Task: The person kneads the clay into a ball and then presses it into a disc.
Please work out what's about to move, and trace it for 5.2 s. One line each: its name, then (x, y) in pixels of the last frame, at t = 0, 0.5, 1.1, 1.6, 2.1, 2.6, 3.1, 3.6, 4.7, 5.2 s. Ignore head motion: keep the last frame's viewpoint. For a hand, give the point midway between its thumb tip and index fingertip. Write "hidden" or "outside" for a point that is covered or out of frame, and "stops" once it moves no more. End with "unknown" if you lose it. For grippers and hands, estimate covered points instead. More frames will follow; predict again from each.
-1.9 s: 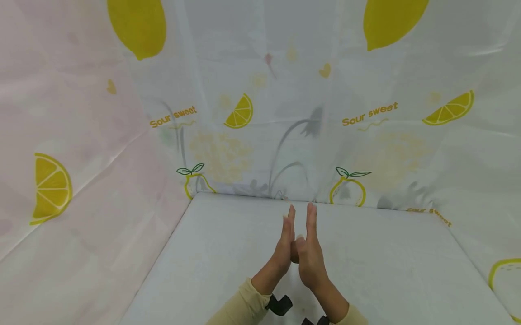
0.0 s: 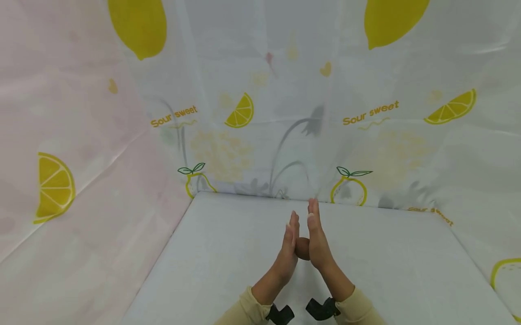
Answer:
left hand: (287, 217) (280, 206) (285, 213) (290, 217) (284, 208) (289, 216) (291, 218) (283, 210) stops
right hand: (310, 207) (301, 220) (303, 217) (314, 206) (302, 220) (303, 215) (311, 210) (298, 222) (309, 213) (298, 224)

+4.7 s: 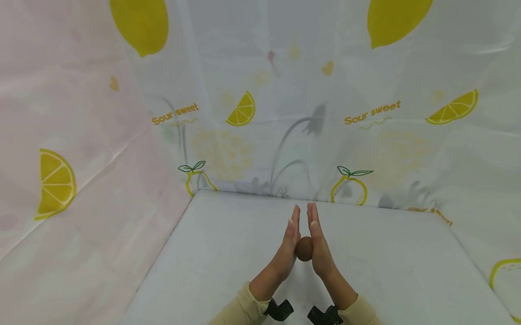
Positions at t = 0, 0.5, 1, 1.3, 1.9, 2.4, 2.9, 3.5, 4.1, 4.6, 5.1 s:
right hand: (310, 212) (299, 224) (314, 205) (308, 214) (300, 221) (314, 203) (299, 219) (305, 211) (304, 215) (299, 223) (311, 206)

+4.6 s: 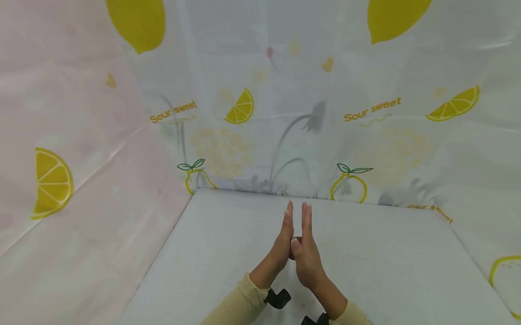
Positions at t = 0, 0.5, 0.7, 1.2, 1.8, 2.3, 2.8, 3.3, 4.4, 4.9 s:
right hand: (298, 221) (311, 204) (314, 204) (302, 219) (313, 207) (310, 211) (299, 221) (307, 214) (299, 220) (305, 213)

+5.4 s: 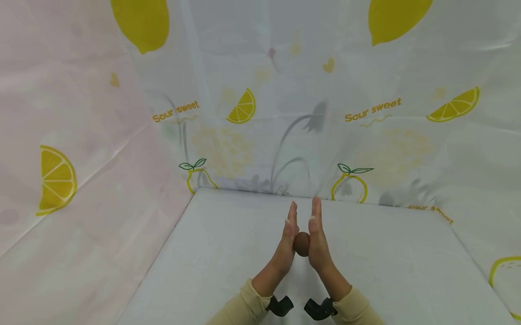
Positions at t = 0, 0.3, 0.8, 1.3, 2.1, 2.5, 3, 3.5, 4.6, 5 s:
right hand: (312, 208) (302, 218) (303, 218) (312, 203) (303, 221) (315, 203) (307, 214) (302, 223) stops

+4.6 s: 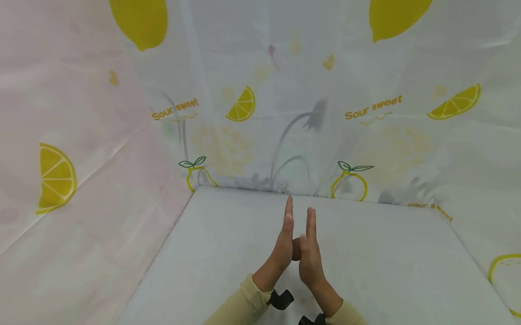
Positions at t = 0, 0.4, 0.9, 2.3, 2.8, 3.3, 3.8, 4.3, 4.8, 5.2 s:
left hand: (284, 206) (281, 207) (293, 214) (291, 214) (283, 205) (284, 208) (289, 211) (280, 203) (288, 210) (289, 213)
right hand: (304, 222) (301, 223) (316, 202) (311, 200) (304, 221) (303, 220) (312, 203) (302, 223) (306, 213) (315, 205)

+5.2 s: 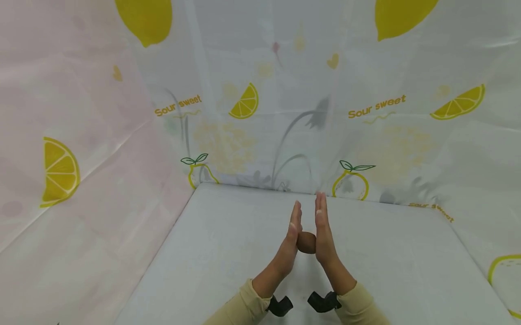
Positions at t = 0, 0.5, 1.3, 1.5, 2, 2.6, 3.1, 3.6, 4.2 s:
brown clay ball: (306, 242) (299, 247) (298, 244) (299, 243) (303, 243) (307, 243) (310, 245) (313, 245) (315, 248)
left hand: (291, 211) (287, 208) (283, 207) (283, 207) (286, 210) (292, 217) (293, 224) (291, 228) (289, 229)
right hand: (318, 203) (309, 215) (307, 213) (308, 213) (313, 213) (315, 215) (316, 219) (316, 220) (315, 223)

